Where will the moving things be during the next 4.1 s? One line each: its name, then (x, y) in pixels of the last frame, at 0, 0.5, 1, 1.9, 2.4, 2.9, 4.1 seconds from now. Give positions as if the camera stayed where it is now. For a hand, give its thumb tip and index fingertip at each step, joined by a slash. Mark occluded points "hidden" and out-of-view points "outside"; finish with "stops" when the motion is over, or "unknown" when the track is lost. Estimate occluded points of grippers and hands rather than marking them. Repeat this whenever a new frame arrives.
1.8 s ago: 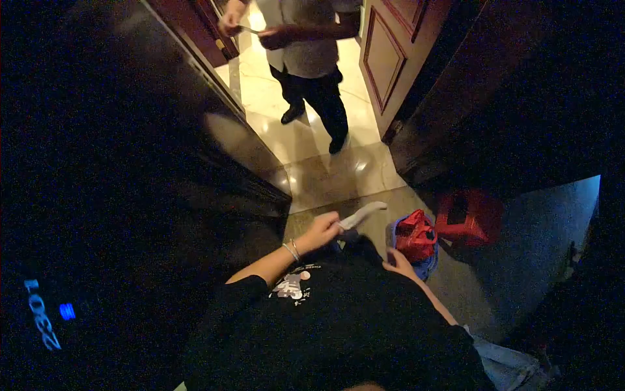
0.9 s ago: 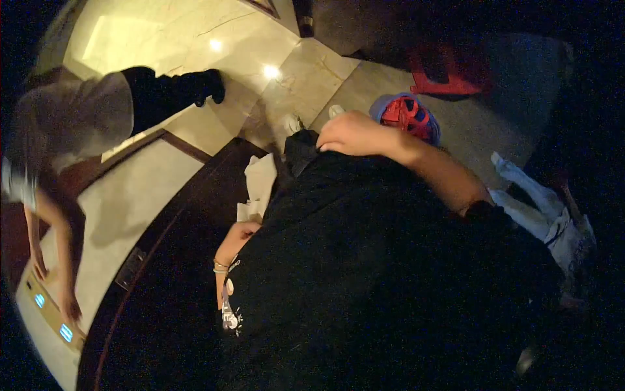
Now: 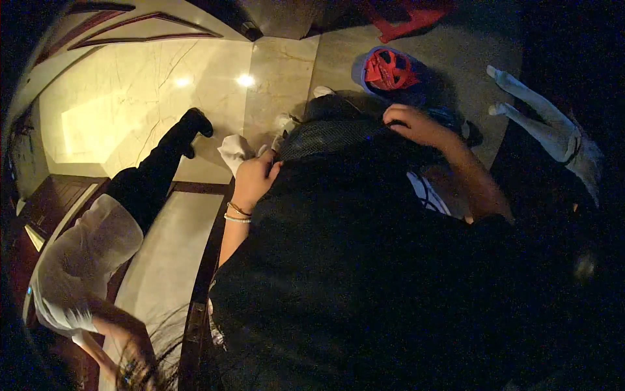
white cleaning cloth: (244, 150) (243, 156) (255, 160) (290, 171) (287, 231) (200, 219) (171, 218)
left hand: (281, 165)/(272, 162) (264, 170)/(257, 170) (269, 186)/(262, 182) (329, 179)/(325, 177) (324, 209)/(321, 208) (192, 184)/(187, 183) (176, 223)/(180, 224)
right hand: (391, 130)/(385, 122) (411, 175)/(413, 172) (356, 137)/(350, 128) (389, 127)/(385, 111) (345, 196)/(333, 192) (224, 170)/(208, 169) (165, 208)/(161, 205)

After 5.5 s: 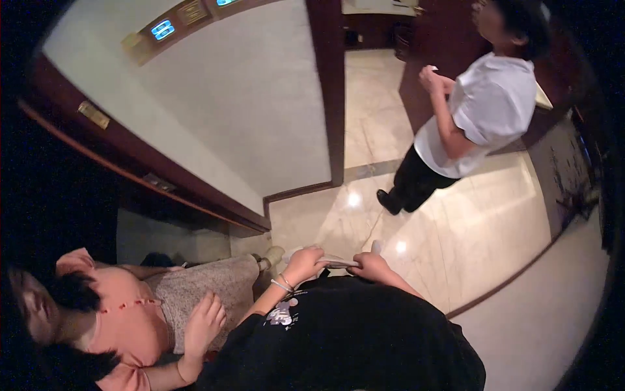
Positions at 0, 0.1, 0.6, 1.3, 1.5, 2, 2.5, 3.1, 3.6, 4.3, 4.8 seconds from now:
white cleaning cloth: (336, 261) (338, 269) (346, 299) (380, 245) (355, 222) (386, 158) (392, 105) (379, 84) (374, 77) (367, 73) (351, 64)
left hand: (327, 263)/(319, 258) (329, 270)/(321, 265) (334, 301)/(328, 294) (368, 249)/(361, 244) (344, 224)/(339, 222) (376, 158)/(370, 157) (390, 108)/(383, 109) (376, 88)/(371, 89) (371, 81)/(365, 84) (365, 73)/(361, 77) (350, 62)/(345, 67)
right hand: (350, 268)/(358, 264) (351, 279)/(360, 274) (359, 307)/(365, 305) (395, 248)/(401, 246) (371, 226)/(377, 226) (399, 162)/(403, 165) (408, 110)/(411, 112) (393, 85)/(394, 88) (384, 75)/(385, 78) (373, 70)/(376, 72) (356, 63)/(357, 64)

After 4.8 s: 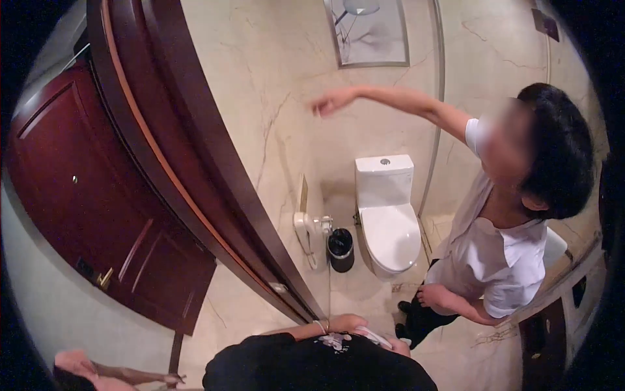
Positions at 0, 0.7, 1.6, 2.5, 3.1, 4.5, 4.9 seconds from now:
white cleaning cloth: (374, 337) (391, 349) (387, 348) (394, 341) (400, 345) (455, 357) (461, 343)
left hand: (365, 335)/(361, 329) (382, 354)/(369, 351) (380, 353)/(370, 351) (387, 346)/(377, 344) (391, 346)/(383, 343) (450, 355)/(445, 350) (458, 343)/(452, 339)
right hand: (381, 345)/(387, 347) (397, 357)/(403, 354) (395, 357)/(398, 353) (399, 352)/(403, 351) (404, 357)/(408, 357) (456, 368)/(455, 367) (466, 353)/(465, 351)

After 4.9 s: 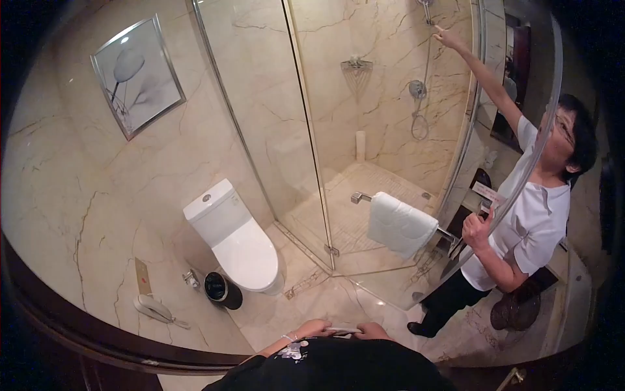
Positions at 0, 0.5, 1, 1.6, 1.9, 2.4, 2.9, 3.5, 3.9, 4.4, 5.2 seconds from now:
white cleaning cloth: (342, 329) (374, 321) (387, 322) (386, 322) (388, 322) (399, 321) (401, 320) (416, 319) (419, 318) (419, 320) (409, 314)
glass shower door: (402, 184) (402, 184) (402, 184) (402, 184) (402, 184) (402, 184) (402, 184) (402, 184) (402, 184) (402, 184) (391, 201)
left hand: (334, 332)/(329, 330) (367, 324)/(359, 323) (381, 325)/(372, 325) (380, 326)/(370, 329) (381, 326)/(374, 327) (391, 323)/(382, 324) (393, 322)/(382, 323) (407, 319)/(397, 316) stops
right hand: (355, 334)/(356, 331) (386, 326)/(385, 325) (398, 323)/(396, 323) (398, 321)/(399, 318) (399, 323)/(402, 322) (411, 324)/(410, 325) (412, 326)/(411, 325) (424, 326)/(423, 325) (425, 328)/(423, 326) (426, 330)/(427, 325) (435, 289)/(442, 276)

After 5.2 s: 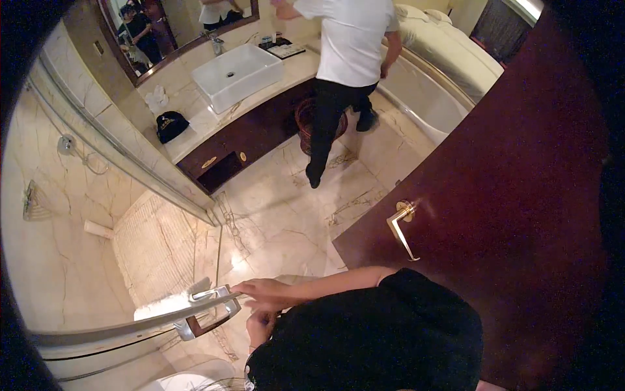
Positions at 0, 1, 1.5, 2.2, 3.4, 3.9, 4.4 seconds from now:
white cleaning cloth: (269, 312) (268, 302) (264, 298) (270, 299) stops
glass shower door: (142, 332) (135, 334) (133, 330) (127, 337) stops
right hand: (246, 306)/(234, 292) (251, 293)/(243, 287) (277, 297)/(270, 290) (283, 304)/(275, 301) stops

